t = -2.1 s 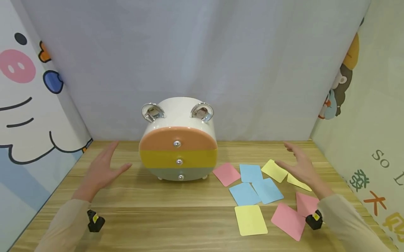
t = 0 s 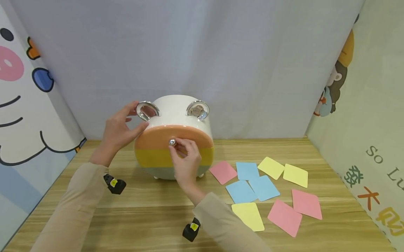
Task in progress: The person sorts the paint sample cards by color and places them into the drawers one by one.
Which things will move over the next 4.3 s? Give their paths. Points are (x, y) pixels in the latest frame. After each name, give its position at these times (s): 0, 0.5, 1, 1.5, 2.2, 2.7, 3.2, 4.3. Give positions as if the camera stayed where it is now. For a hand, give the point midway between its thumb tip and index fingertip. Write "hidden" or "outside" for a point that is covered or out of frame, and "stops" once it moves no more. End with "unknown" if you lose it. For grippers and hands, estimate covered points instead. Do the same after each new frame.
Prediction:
orange drawer: (173, 137) (172, 137) (172, 137) (172, 141) (172, 153) (172, 157) stops
right hand: (171, 141) (169, 141) (169, 141) (169, 148) (169, 163) (168, 171) (168, 172) (236, 158)

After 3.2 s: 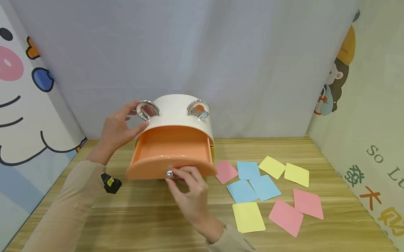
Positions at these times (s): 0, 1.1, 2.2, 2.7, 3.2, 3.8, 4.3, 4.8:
blue paint sample card: (265, 188) (265, 188) (264, 187) (267, 185) (269, 174) (250, 141) (209, 198) (209, 198)
right hand: (168, 172) (237, 158) (258, 184) (261, 182) (264, 172) (246, 141) (224, 139) (221, 173)

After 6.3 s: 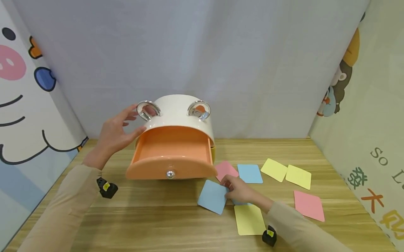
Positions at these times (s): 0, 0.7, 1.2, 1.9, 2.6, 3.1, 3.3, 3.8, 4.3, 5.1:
blue paint sample card: (213, 197) (236, 173) (237, 144) (203, 141) (191, 150) (192, 153) stops
right hand: (220, 187) (241, 162) (243, 134) (212, 130) (199, 141) (200, 138) (206, 134) (240, 140) (246, 161) (245, 171)

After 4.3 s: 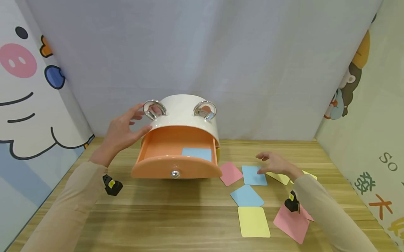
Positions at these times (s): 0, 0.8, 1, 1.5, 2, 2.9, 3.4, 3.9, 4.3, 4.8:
blue paint sample card: (254, 176) (255, 176) (254, 176) (257, 174) (266, 165) (245, 128) (204, 132) (171, 143) (165, 147) (164, 150)
right hand: (251, 162) (249, 173) (249, 171) (258, 164) (267, 155) (250, 119) (212, 120) (181, 132) (175, 139) (175, 143)

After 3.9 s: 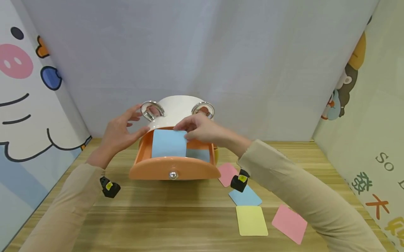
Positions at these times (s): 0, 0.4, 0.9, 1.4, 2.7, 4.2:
blue paint sample card: (169, 144) (163, 148) (162, 151) (162, 155) stops
blue paint sample card: (246, 196) (246, 196) (246, 196) (246, 196) (243, 194) (247, 176)
yellow paint sample card: (252, 220) (252, 220) (252, 220) (252, 220) (252, 220) (250, 207)
right hand: (179, 133) (173, 140) (173, 144) (187, 137) (238, 192) (240, 171)

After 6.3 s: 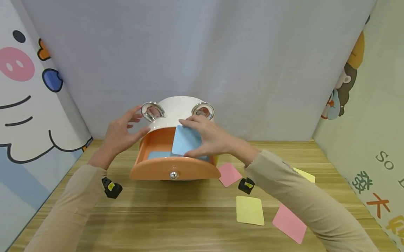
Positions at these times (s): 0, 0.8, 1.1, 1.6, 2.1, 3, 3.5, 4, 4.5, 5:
orange drawer: (175, 159) (175, 159) (175, 159) (175, 159) (176, 159) (177, 149) (177, 141) stops
blue paint sample card: (187, 141) (189, 153) (189, 153) (189, 153) (189, 153) hidden hidden hidden hidden hidden
right hand: (181, 137) (191, 137) (195, 144) (183, 173) (173, 174) (175, 160) (176, 145) (176, 144) (179, 154) (180, 161)

